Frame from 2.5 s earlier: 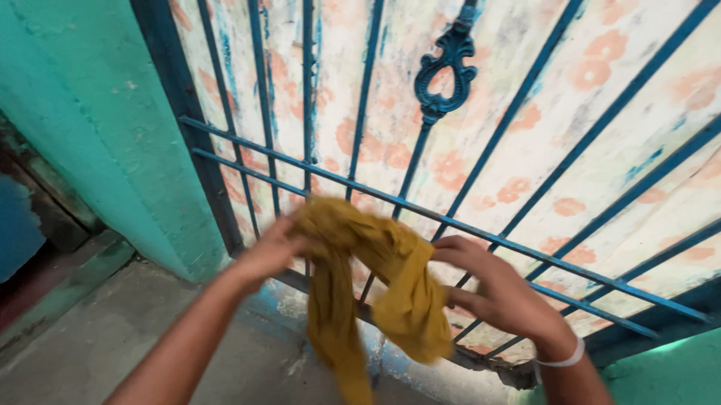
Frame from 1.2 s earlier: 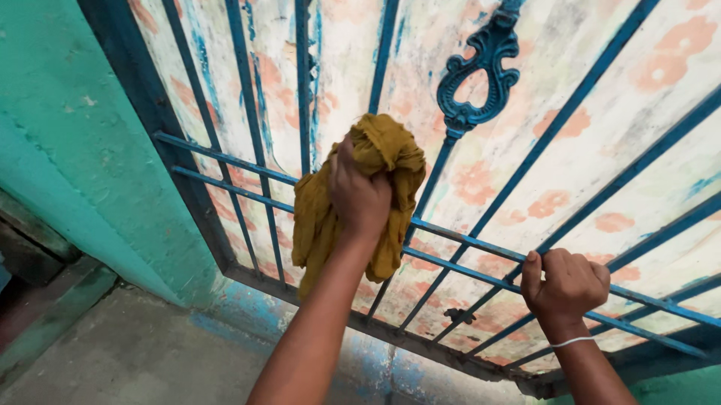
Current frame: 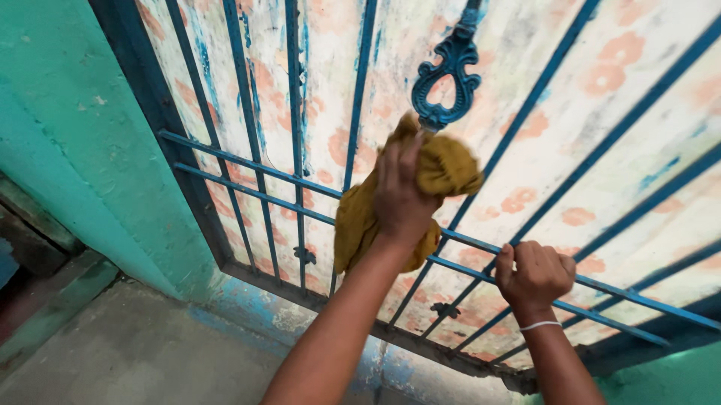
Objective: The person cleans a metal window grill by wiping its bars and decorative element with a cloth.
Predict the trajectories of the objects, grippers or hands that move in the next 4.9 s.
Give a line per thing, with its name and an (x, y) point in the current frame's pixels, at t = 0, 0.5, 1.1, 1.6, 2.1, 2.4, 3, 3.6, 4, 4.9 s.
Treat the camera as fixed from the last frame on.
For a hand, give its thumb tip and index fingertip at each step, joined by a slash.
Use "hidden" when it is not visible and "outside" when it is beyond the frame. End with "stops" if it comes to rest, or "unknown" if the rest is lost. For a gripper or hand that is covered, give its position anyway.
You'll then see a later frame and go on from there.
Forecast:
mustard yellow cloth: (411, 186) (426, 127) (431, 109) (474, 104) (393, 105) (399, 139) (357, 138) (384, 107) (389, 147) (307, 66)
left hand: (441, 180)/(418, 142) (438, 128)/(396, 74) (432, 30)/(409, 20) (475, 76)/(434, 33) (413, 56)/(400, 39) (420, 106)/(404, 80) (369, 129)/(339, 89) (406, 64)/(373, 21) (401, 131)/(376, 104) outside

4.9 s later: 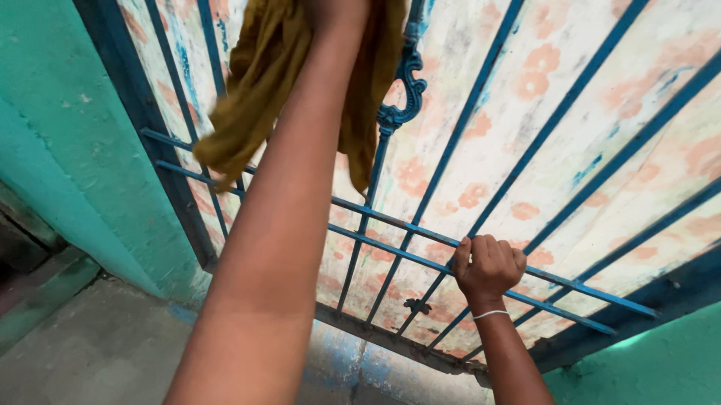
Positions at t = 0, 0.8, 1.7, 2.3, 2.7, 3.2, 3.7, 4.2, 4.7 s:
mustard yellow cloth: (276, 73) (320, 151) (263, 111) (256, 154) (279, 199) (390, 306) (389, 235) (383, 245) (569, 327)
left hand: (327, 8)/(327, 0) (320, 115)/(321, 103) (225, 19)/(205, 4) (265, 150)/(236, 124) (277, 206)/(273, 180) (323, 250)/(329, 195) (301, 232)/(318, 183) (302, 234)/(316, 191) (301, 232)/(315, 190)
right hand: (469, 236)/(473, 254) (464, 238)/(470, 254) (462, 238)/(471, 254) (460, 239)/(467, 255) (424, 265)/(453, 251) (397, 273)/(420, 249) (342, 233)/(361, 208) (362, 235)/(357, 211) (577, 315)/(584, 292)

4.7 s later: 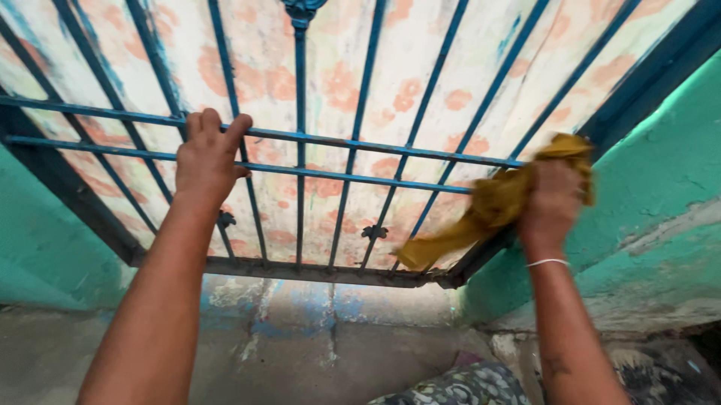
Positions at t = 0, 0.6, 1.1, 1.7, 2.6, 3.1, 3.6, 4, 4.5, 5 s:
mustard yellow cloth: (518, 194) (410, 170) (488, 210) (506, 217) (274, 227) (245, 216) (49, 169) (51, 147) (229, 170) outside
left hand: (245, 173)/(248, 120) (246, 171)/(242, 125) (247, 170)/(241, 120) (249, 174)/(242, 123) (250, 169)/(249, 115) (231, 180)/(251, 176) (3, 156)/(21, 145) (77, 142)/(31, 146) (230, 176)/(203, 156) (7, 97)/outside
right hand: (523, 182)/(527, 159) (401, 186)/(396, 163) (491, 216)/(513, 189) (542, 208)/(537, 194) (291, 221)/(301, 196) (256, 190)/(242, 160) (428, 141)/(424, 111) (484, 146)/(477, 120) unknown

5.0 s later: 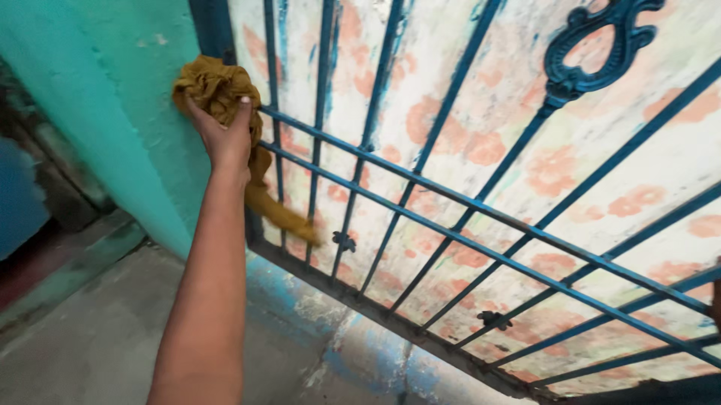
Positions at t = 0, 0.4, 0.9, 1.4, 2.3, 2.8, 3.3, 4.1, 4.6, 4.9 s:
mustard yellow cloth: (225, 107) (276, 130) (451, 269) (241, 127) (449, 253) (254, 137) (415, 222) (364, 209) (504, 207) outside
left hand: (242, 96)/(185, 98) (290, 114)/(271, 100) (442, 272)/(449, 235) (249, 119)/(221, 107) (436, 258)/(449, 242) (270, 156)/(250, 133) (422, 242)/(421, 219) (352, 218)/(362, 190) (499, 218)/(527, 187) outside
right hand: (695, 268)/(700, 238) (708, 268)/(713, 237) (716, 267)/outside (710, 263)/(718, 235) outside outside outside outside outside outside

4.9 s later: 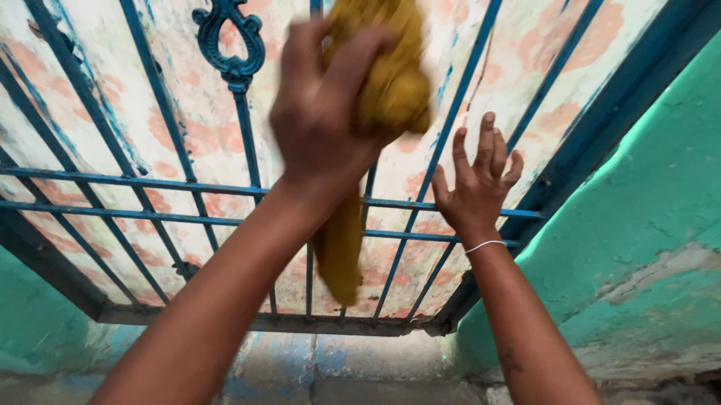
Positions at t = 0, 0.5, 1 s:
mustard yellow cloth: (377, 84) (488, 35) (422, 176)
left hand: (404, 101)/(378, 48) (489, 51)/outside (427, 210)/(409, 160)
right hand: (438, 166)/(461, 125) (453, 169)/(452, 144) (434, 176)/(462, 139)

